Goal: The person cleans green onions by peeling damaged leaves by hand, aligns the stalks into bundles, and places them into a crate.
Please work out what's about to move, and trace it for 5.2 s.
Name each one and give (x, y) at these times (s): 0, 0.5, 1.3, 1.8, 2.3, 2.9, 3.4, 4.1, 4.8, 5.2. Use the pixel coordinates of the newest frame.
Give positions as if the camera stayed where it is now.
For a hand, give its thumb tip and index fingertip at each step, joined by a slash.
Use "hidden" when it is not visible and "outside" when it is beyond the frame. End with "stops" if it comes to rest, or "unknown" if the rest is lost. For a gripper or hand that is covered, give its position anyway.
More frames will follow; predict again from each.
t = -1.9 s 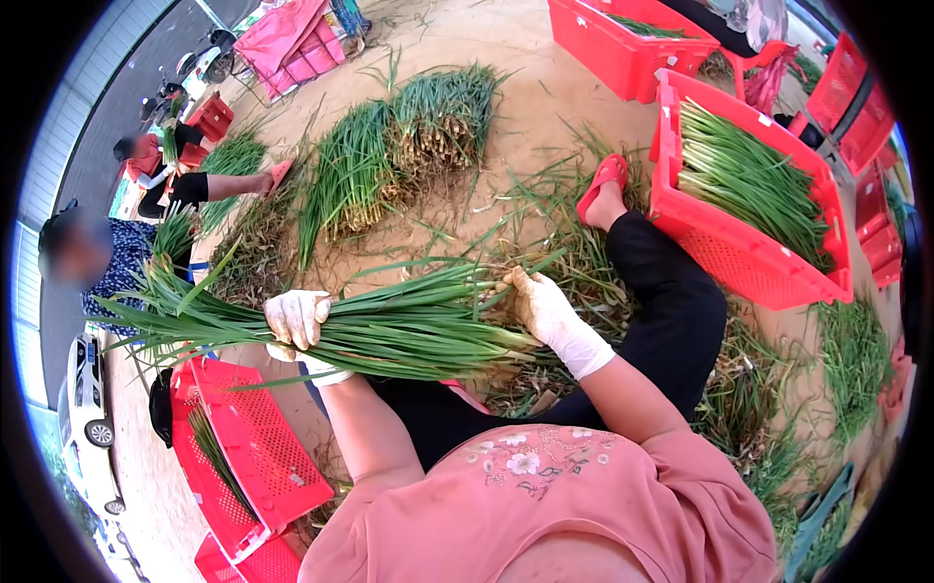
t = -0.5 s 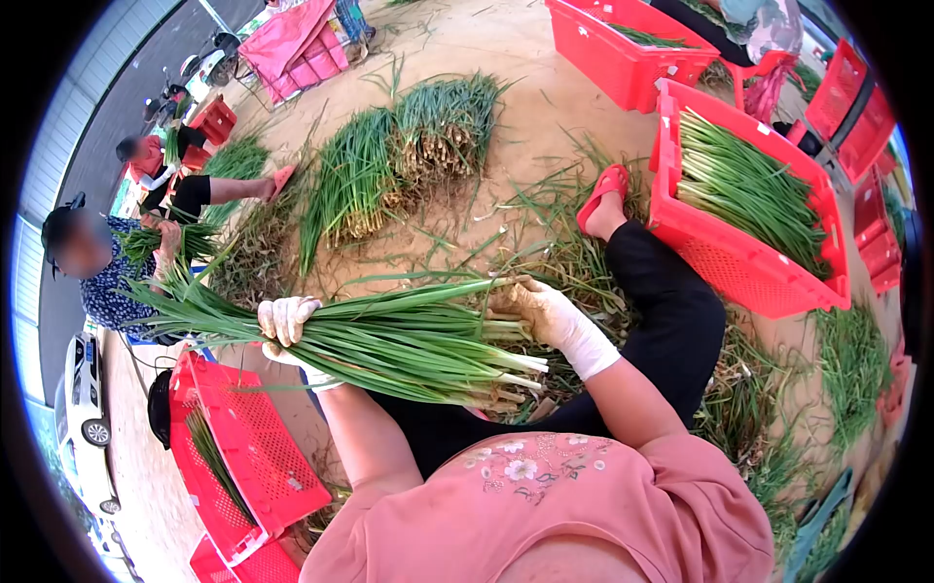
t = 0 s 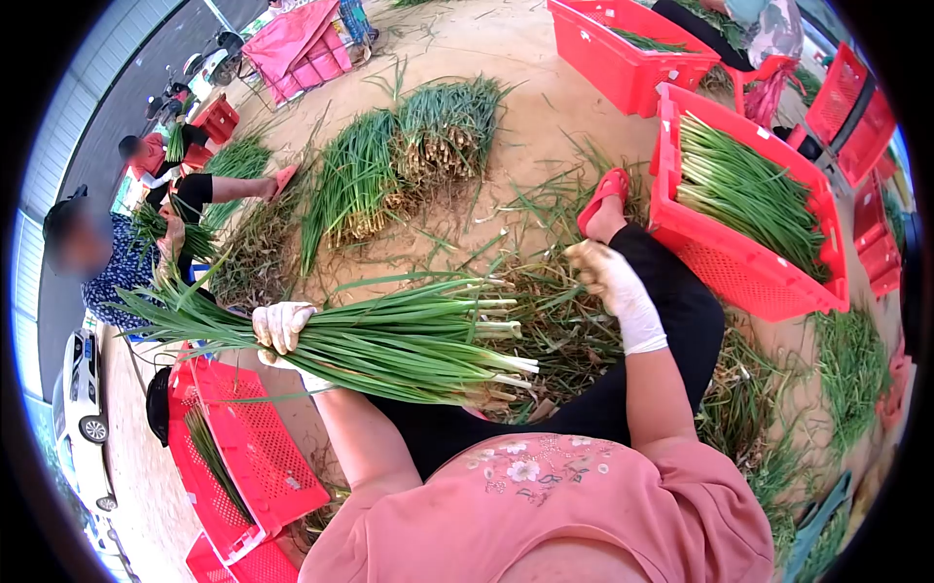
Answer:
left hand: (266, 354)/(266, 343) (287, 343)/(286, 333) (273, 356)/(270, 345) (295, 357)/(288, 343) (307, 348)/(299, 336) (312, 338)/(305, 327) (322, 337)/(312, 321) (310, 341)/(303, 330) (271, 349)/(269, 339) (309, 324)/(300, 315)
right hand: (581, 247)/(570, 255) (523, 297)/(526, 287) (512, 278)/(513, 284) (498, 290)/(493, 301) (523, 280)/(519, 280) (555, 289)/(540, 290) (490, 314)/(487, 317) (489, 309)/(486, 306) (509, 310)/(506, 305) (546, 286)/(540, 287)

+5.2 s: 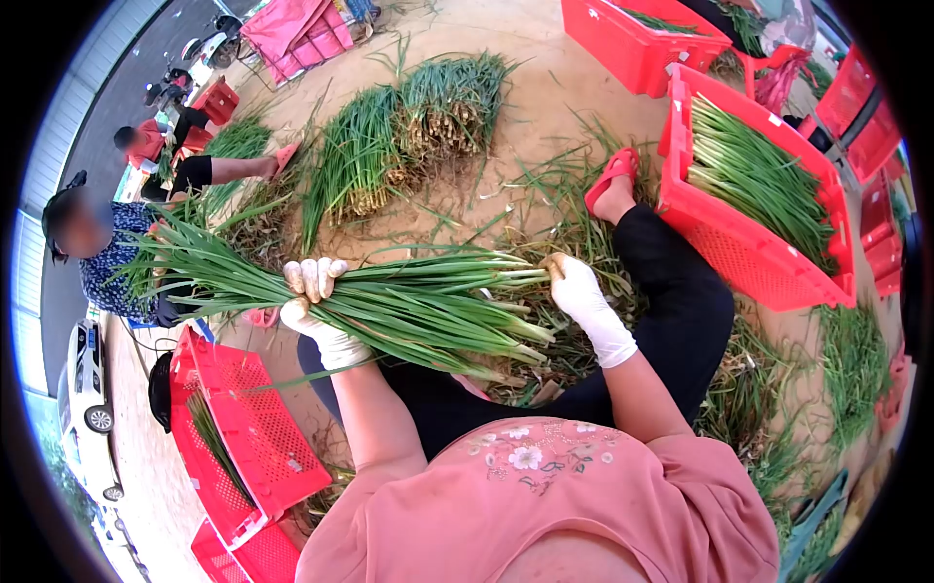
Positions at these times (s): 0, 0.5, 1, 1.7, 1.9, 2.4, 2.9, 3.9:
bunch of green onions: (365, 303) (368, 305) (379, 305) (370, 297) (371, 293) (369, 263) (369, 256) (361, 255)
left hand: (306, 304)/(297, 295) (263, 317)/(260, 306) (282, 297)/(282, 291) (259, 293)/(269, 290) (255, 297)/(262, 292) (274, 281)/(280, 280) (286, 272)/(294, 270) (283, 271)/(288, 267)
right hand: (554, 265)/(547, 266) (512, 282)/(494, 271) (508, 297)/(487, 277) (588, 246)/(546, 246) (531, 298)/(503, 286) (490, 295)/(485, 277) (621, 215)/(612, 227) (531, 256)/(548, 226)

